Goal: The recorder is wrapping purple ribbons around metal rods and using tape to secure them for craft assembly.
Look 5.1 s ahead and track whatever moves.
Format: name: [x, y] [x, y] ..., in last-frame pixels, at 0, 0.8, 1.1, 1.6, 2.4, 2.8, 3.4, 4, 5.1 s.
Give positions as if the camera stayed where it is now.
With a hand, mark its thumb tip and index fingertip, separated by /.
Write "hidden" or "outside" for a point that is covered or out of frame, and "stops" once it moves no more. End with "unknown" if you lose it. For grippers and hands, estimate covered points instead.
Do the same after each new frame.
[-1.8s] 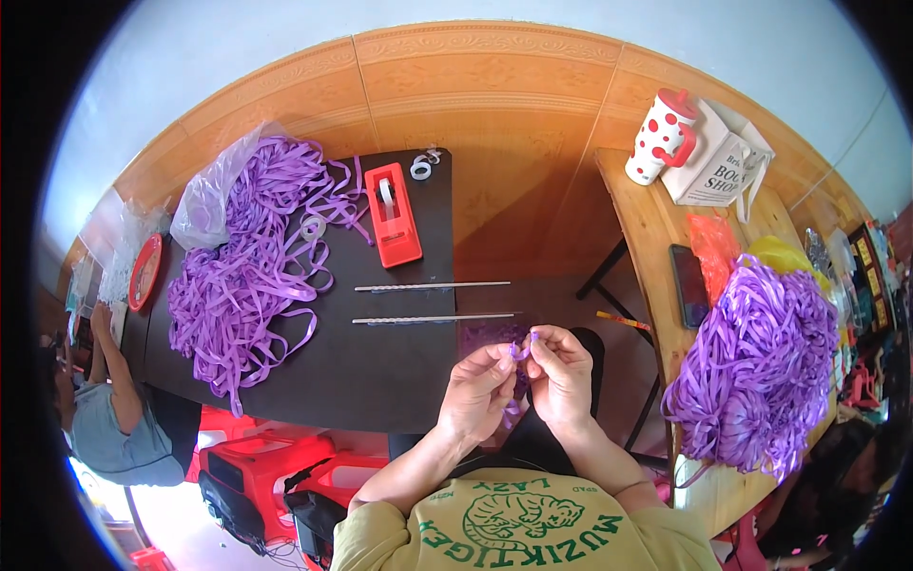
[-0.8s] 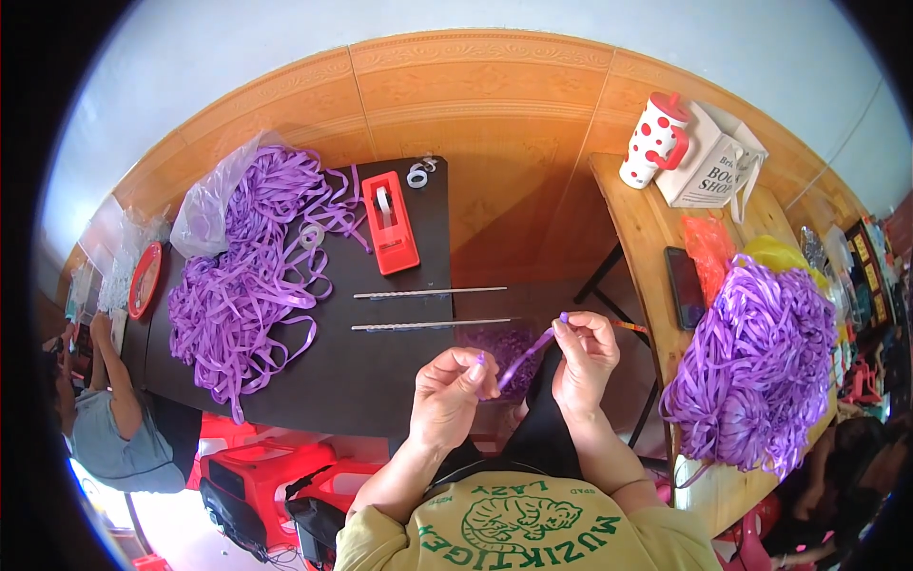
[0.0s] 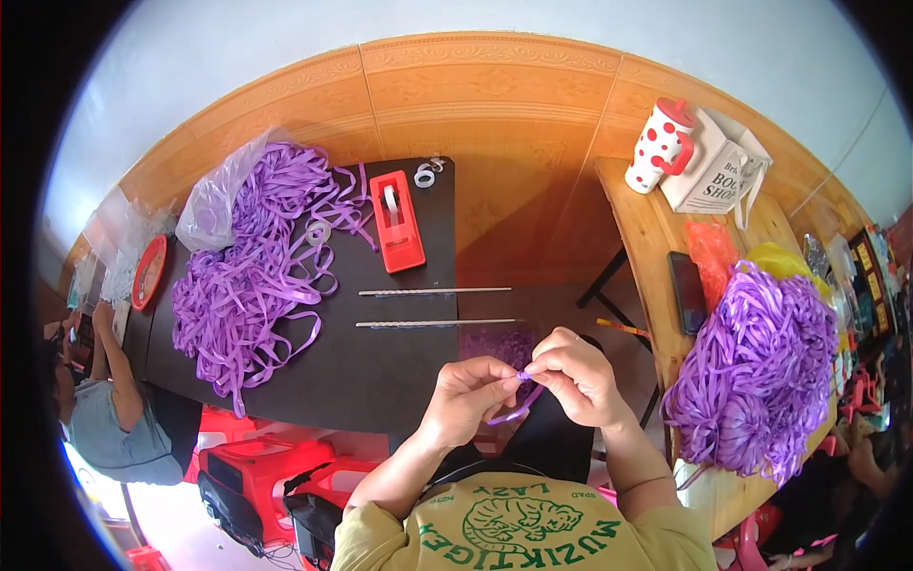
purple ribbon: [525, 388] [523, 391] [522, 387] [519, 388] [518, 397] [520, 368] [528, 349] [499, 302] [494, 351]
left hand: [512, 380]/[517, 381] [512, 385]/[518, 385] [512, 387]/[518, 386] [508, 385]/[512, 388] [511, 383]/[517, 389] [503, 368]/[509, 373] [522, 373]/[529, 372] [505, 325]/[509, 324] [497, 343]/[501, 331]
right hand: [537, 371]/[538, 367] [533, 378]/[535, 371] [533, 380]/[534, 374] [529, 384]/[527, 380] [528, 384]/[528, 380] [523, 372]/[522, 352] [534, 316]/[529, 297] [497, 276]/[489, 264] [490, 414]/[480, 415]

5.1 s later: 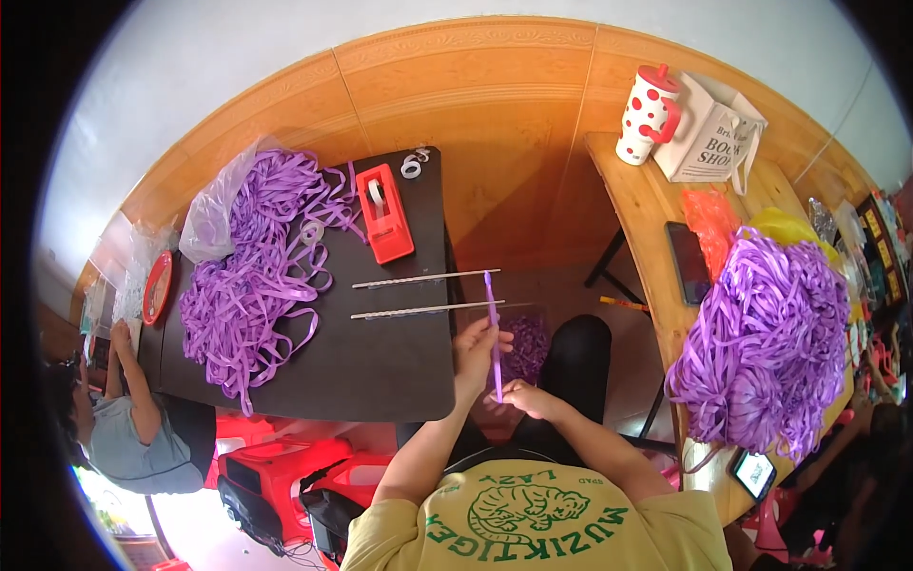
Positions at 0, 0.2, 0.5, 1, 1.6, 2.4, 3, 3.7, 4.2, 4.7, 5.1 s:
purple ribbon: [495, 335] [499, 350] [500, 355] [499, 337] [492, 326] [495, 319] [491, 329] [488, 263] [496, 293] [490, 296] [489, 300]
left hand: [495, 327]/[499, 316] [499, 333]/[502, 324] [499, 333]/[501, 328] [500, 342]/[509, 339] [495, 343]/[509, 341] [503, 347]/[509, 359] [484, 354]/[503, 349] [502, 337]/[508, 329] [494, 291]/[495, 278] [490, 300]/[495, 293] [488, 302]/[494, 293]
right hand: [497, 400]/[486, 401] [493, 421]/[487, 420] [499, 434]/[491, 428] [501, 426]/[493, 423] [541, 347]/[539, 336] [505, 340]/[495, 321] [495, 329]/[489, 319] [486, 250]/[484, 256] [499, 303]/[499, 310] [526, 347]/[524, 341] [502, 350]/[500, 336]

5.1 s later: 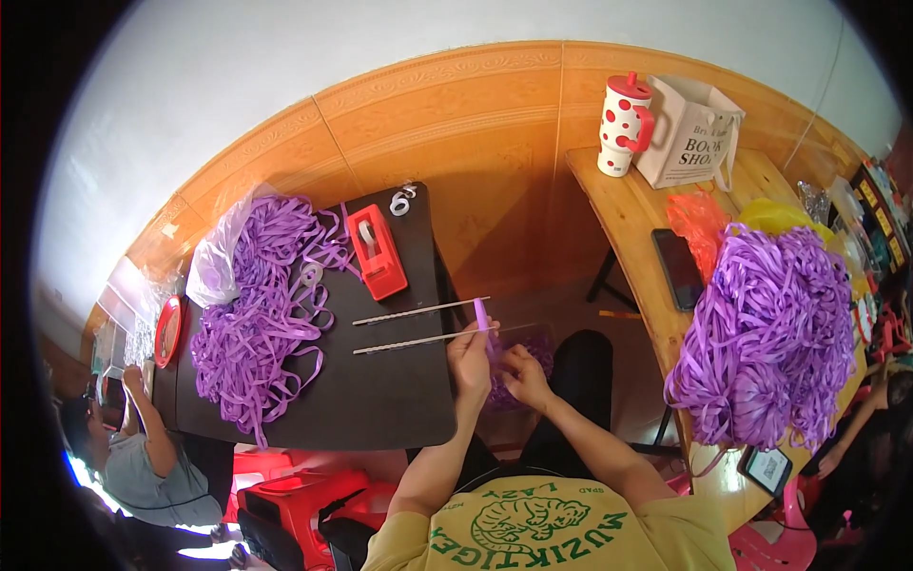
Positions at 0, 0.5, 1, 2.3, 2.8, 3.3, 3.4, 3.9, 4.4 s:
purple ribbon: [485, 325] [488, 347] [489, 341] [490, 344] [485, 298] [491, 317] stops
left hand: [484, 328]/[488, 319] [485, 350]/[492, 341] [499, 368]/[505, 365] [496, 393]/[510, 396] [485, 326]/[481, 312] [489, 315]/[493, 303] [487, 320]/[491, 312] [486, 329]/[491, 320] [485, 330]/[490, 322]
right hand: [503, 372]/[500, 359] [502, 408]/[499, 405] [504, 411]/[499, 405] [491, 364]/[483, 358] [468, 279]/[479, 286] [492, 312]/[491, 315] [496, 323]/[492, 325] [489, 349]/[491, 339] [493, 346]/[487, 345]

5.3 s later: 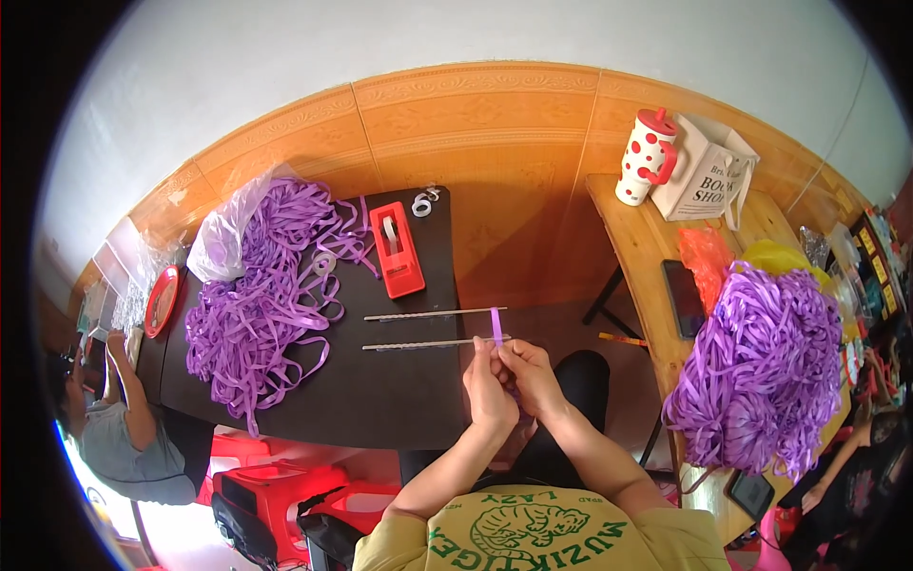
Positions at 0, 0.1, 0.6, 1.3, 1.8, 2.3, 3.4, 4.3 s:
piece of clear tape: hidden hidden hidden [391, 237] [412, 274] [434, 271] [489, 312] [497, 316]
left hand: [473, 342]/[501, 341] [471, 340]/[503, 340] [467, 331]/[509, 335] [471, 332]/[509, 327] [482, 339]/[504, 330] [474, 336]/[508, 334] [469, 324]/[492, 345] [488, 322]/[491, 332]
right hand: [502, 348]/[494, 357] [502, 348]/[494, 358] [491, 283]/[485, 288] [393, 239]/[396, 246] [420, 279]/[426, 284] [438, 282]/[449, 285] [501, 320]/[503, 324] [506, 320]/[516, 321]

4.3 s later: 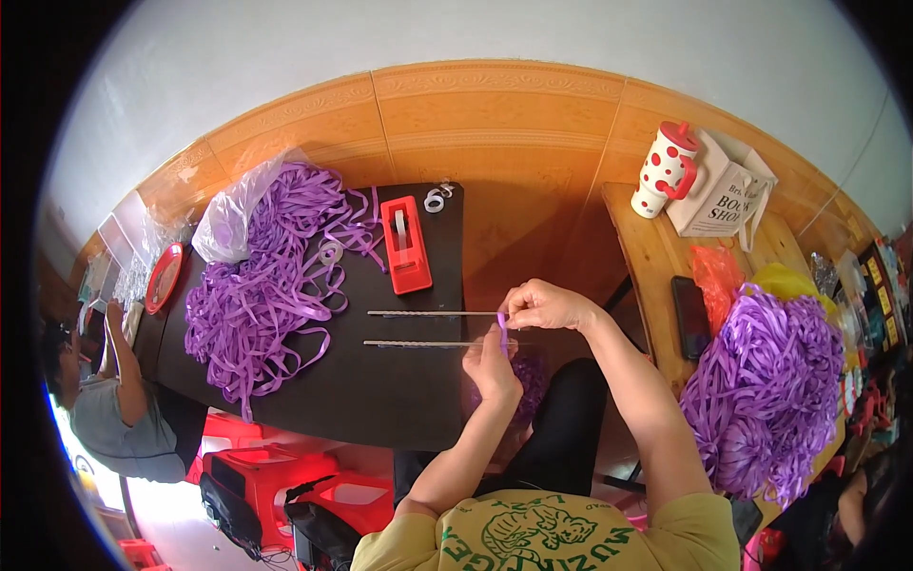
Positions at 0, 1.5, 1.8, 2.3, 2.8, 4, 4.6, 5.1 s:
left hand: [493, 326]/[496, 335] [505, 336]/[509, 335] [508, 338]/[512, 335] [509, 337]/[512, 338] [510, 336]/[514, 343] [502, 339]/[505, 336] [487, 336]/[491, 328] [486, 337]/[495, 332]
right hand: [512, 325]/[522, 326] [494, 329]/[491, 326] [501, 324]/[496, 323] [501, 326]/[492, 328] [500, 332]/[500, 330] [522, 322]/[520, 324] [497, 322]/[497, 326] [485, 327]/[473, 325]

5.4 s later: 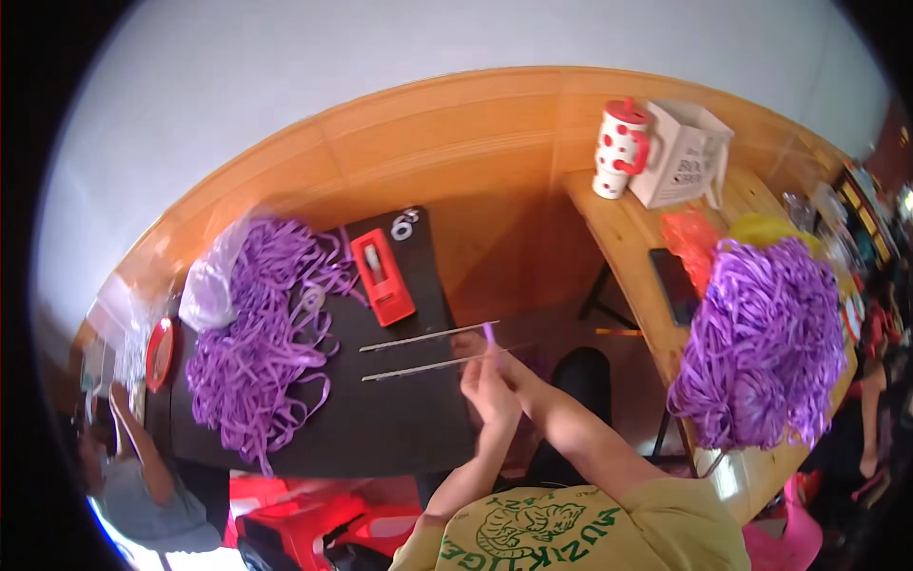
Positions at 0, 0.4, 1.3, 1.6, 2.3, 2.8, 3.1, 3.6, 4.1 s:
purple ribbon: [489, 337] [490, 337] [539, 320] hidden hidden hidden hidden hidden hidden
purple ribbon: hidden hidden hidden hidden [229, 422] [312, 386] [299, 354] [233, 277] [362, 391]
left hand: [488, 350]/[492, 353] [492, 350]/[498, 353] [556, 433]/[559, 437] [552, 481]/[556, 478] outside [333, 390]/[319, 387] [298, 361]/[303, 361] [139, 249]/[152, 269] [312, 442]/[324, 433]
right hand: [476, 345]/[460, 347] [520, 316]/[514, 304] [530, 305]/[535, 295] [519, 345]/[520, 342] [526, 398]/[528, 395] [540, 393]/[540, 390] [533, 394]/[533, 393] [524, 373]/[520, 369] [440, 371]/[430, 368]

